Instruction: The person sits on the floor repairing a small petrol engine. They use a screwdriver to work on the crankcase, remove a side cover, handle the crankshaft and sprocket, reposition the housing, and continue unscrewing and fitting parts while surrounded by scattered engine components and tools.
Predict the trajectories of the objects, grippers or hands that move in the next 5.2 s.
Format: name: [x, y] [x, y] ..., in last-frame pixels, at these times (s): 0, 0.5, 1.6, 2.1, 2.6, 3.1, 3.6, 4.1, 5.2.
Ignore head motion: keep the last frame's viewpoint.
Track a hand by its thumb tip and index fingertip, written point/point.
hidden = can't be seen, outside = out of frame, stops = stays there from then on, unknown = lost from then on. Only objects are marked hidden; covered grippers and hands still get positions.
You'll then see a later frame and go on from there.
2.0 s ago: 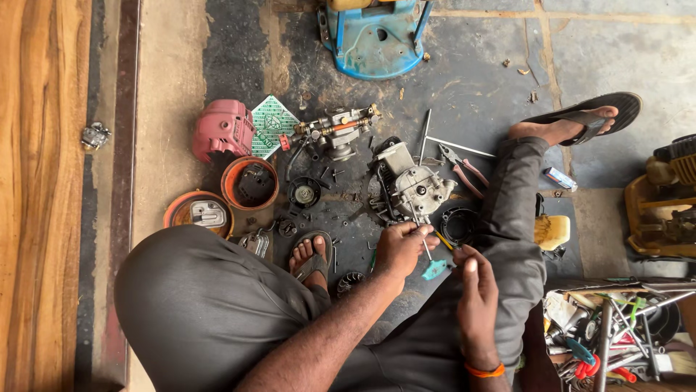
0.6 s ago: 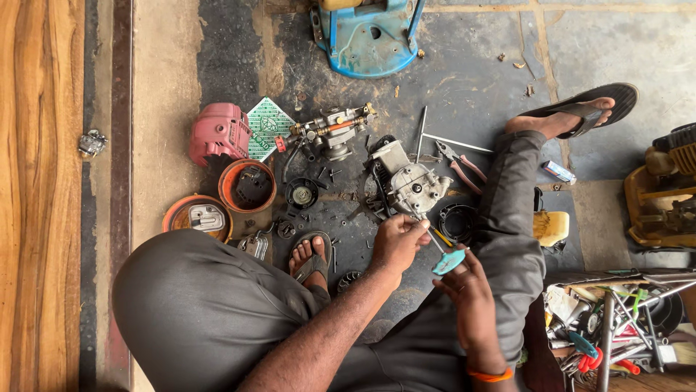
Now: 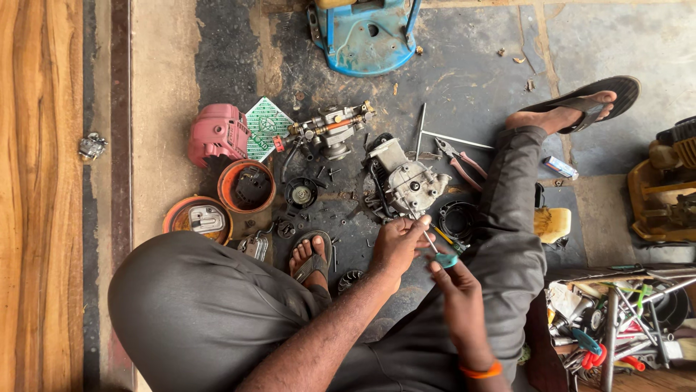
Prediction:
left hand: [423, 221]/[423, 232] [423, 218]/[430, 222] [415, 212]/[422, 216] [418, 216]/[418, 224] [417, 215]/[427, 219] stops
right hand: [437, 264]/[438, 248] [455, 265]/[423, 254] [436, 264]/[436, 247] [445, 266]/[446, 245] [454, 263]/[419, 263] [462, 261]/[423, 265] [432, 275]/[441, 257] [438, 269]/[438, 252] [440, 270]/[424, 260]

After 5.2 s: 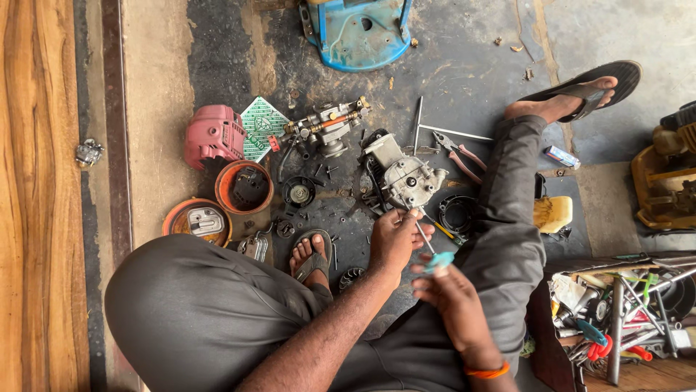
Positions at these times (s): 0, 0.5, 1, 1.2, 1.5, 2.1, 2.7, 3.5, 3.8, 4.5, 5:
teal T-handle screwdriver: [430, 247] [430, 243] [427, 244] [427, 244] [425, 246] [424, 240] [426, 228] [459, 224] [450, 226] [442, 252] [444, 254]
left hand: [414, 211]/[422, 219] [412, 212]/[421, 215] [412, 210]/[421, 212] [412, 209]/[420, 212] [415, 213]/[413, 219] [409, 209]/[420, 213] [417, 206]/[415, 215] [455, 185]/[458, 188] [442, 187]/[443, 189] [431, 219]/[435, 220] [431, 225]/[430, 223]
right hand: [440, 266]/[424, 256] [438, 268]/[440, 249] [440, 265]/[441, 244] [440, 263]/[422, 260] [452, 263]/[447, 245] [439, 237]/[420, 246] [427, 234]/[427, 235] outside outside/[685, 103] [450, 210]/[450, 202] [446, 263]/[435, 261]

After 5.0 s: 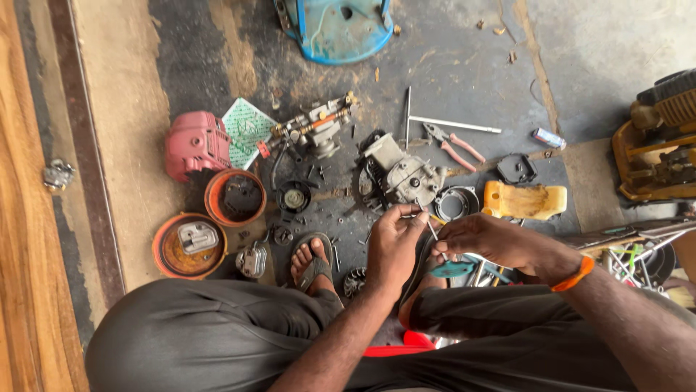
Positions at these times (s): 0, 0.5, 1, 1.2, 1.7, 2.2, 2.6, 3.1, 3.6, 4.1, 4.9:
teal T-handle screwdriver: [439, 242] [452, 213] [443, 213] [443, 210] [444, 215] [449, 227] [449, 227] [455, 226] [450, 228] [440, 223] [457, 223]
left hand: [425, 215]/[423, 213] [386, 206]/[394, 189] [404, 207]/[415, 219] [429, 215]/[432, 227] [443, 214]/[452, 213] [439, 210]/[449, 208] [442, 210]/[445, 217] [447, 210]/[444, 221] [439, 210]/[429, 221] [429, 211]/[437, 214] [449, 204]/[456, 208]
right hand: [442, 251]/[431, 248] [452, 211]/[443, 215] [451, 215]/[438, 222] [454, 214]/[440, 222] [453, 225]/[451, 212] [466, 237]/[458, 243] [458, 245]/[467, 218] [461, 245]/[465, 227] [491, 221]/[476, 224] [443, 243]/[448, 227] [482, 226]/[445, 241]

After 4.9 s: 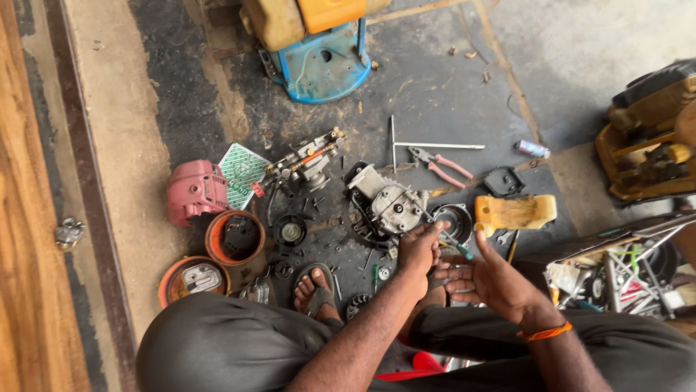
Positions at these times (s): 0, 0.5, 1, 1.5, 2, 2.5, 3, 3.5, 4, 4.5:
teal T-handle screwdriver: [451, 242] [450, 239] [451, 238] [451, 239] [449, 238] [448, 233] [449, 235] [451, 235] [448, 232] [445, 225]
right hand: [475, 242]/[443, 260] [476, 242]/[449, 266] [477, 244]/[448, 260] [477, 243]/[455, 257] [483, 242]/[465, 250] [478, 241]/[461, 253] [488, 231]/[466, 239] [464, 227]/[440, 257] [450, 243]/[452, 228] [448, 226]/[444, 228]

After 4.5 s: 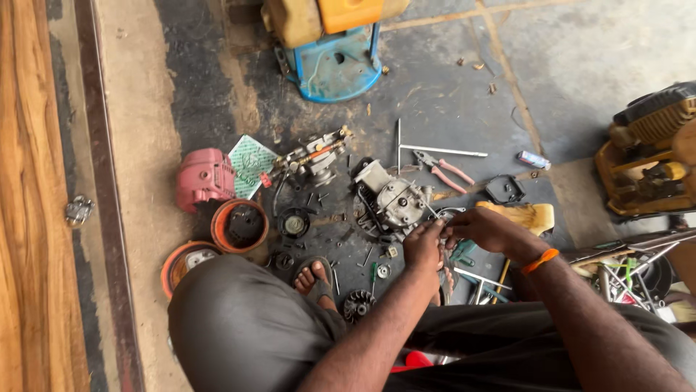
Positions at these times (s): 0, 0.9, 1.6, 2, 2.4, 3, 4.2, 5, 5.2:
teal T-handle screwdriver: [447, 229] [448, 233] [448, 232] [447, 235] [448, 235] [452, 267] [460, 299] hidden hidden
left hand: [443, 219]/[444, 224] [446, 224]/[450, 223] [443, 222]/[452, 224] [442, 222]/[447, 225] [441, 222]/[444, 232] [432, 231]/[438, 232] [338, 231]/[341, 241] [386, 171]/[351, 161] [389, 171]/[354, 161]
right hand: [450, 230]/[445, 232] [455, 237]/[453, 232] [455, 237]/[453, 231] [448, 238]/[446, 228] [450, 241]/[459, 235] [456, 280]/[458, 271] [434, 211]/[438, 215] [411, 204]/[410, 205] [414, 209]/[410, 208]

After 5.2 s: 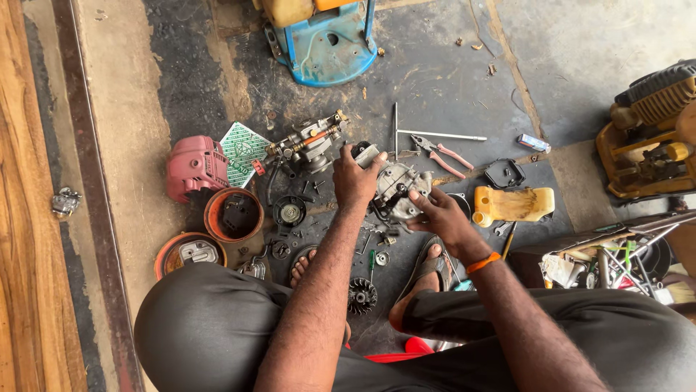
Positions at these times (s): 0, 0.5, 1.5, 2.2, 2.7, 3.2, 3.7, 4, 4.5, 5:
grey metal crankcase cover: [412, 198] [420, 199] [450, 220] [432, 232] [410, 249] stops
left hand: [386, 156]/[350, 146] [385, 156]/[352, 146] [385, 145]/[355, 125] [404, 244]/[397, 241] [379, 207]/[354, 162] [387, 212]/[374, 150] [382, 217]/[375, 154] stops
right hand: [413, 194]/[408, 193] [422, 196]/[418, 192] [472, 197]/[459, 199] [446, 195]/[422, 209] [408, 240]/[418, 251] [414, 247]/[432, 245] [389, 201]/[406, 191] [392, 202]/[406, 193] [394, 201]/[405, 191] [400, 197]/[400, 192]

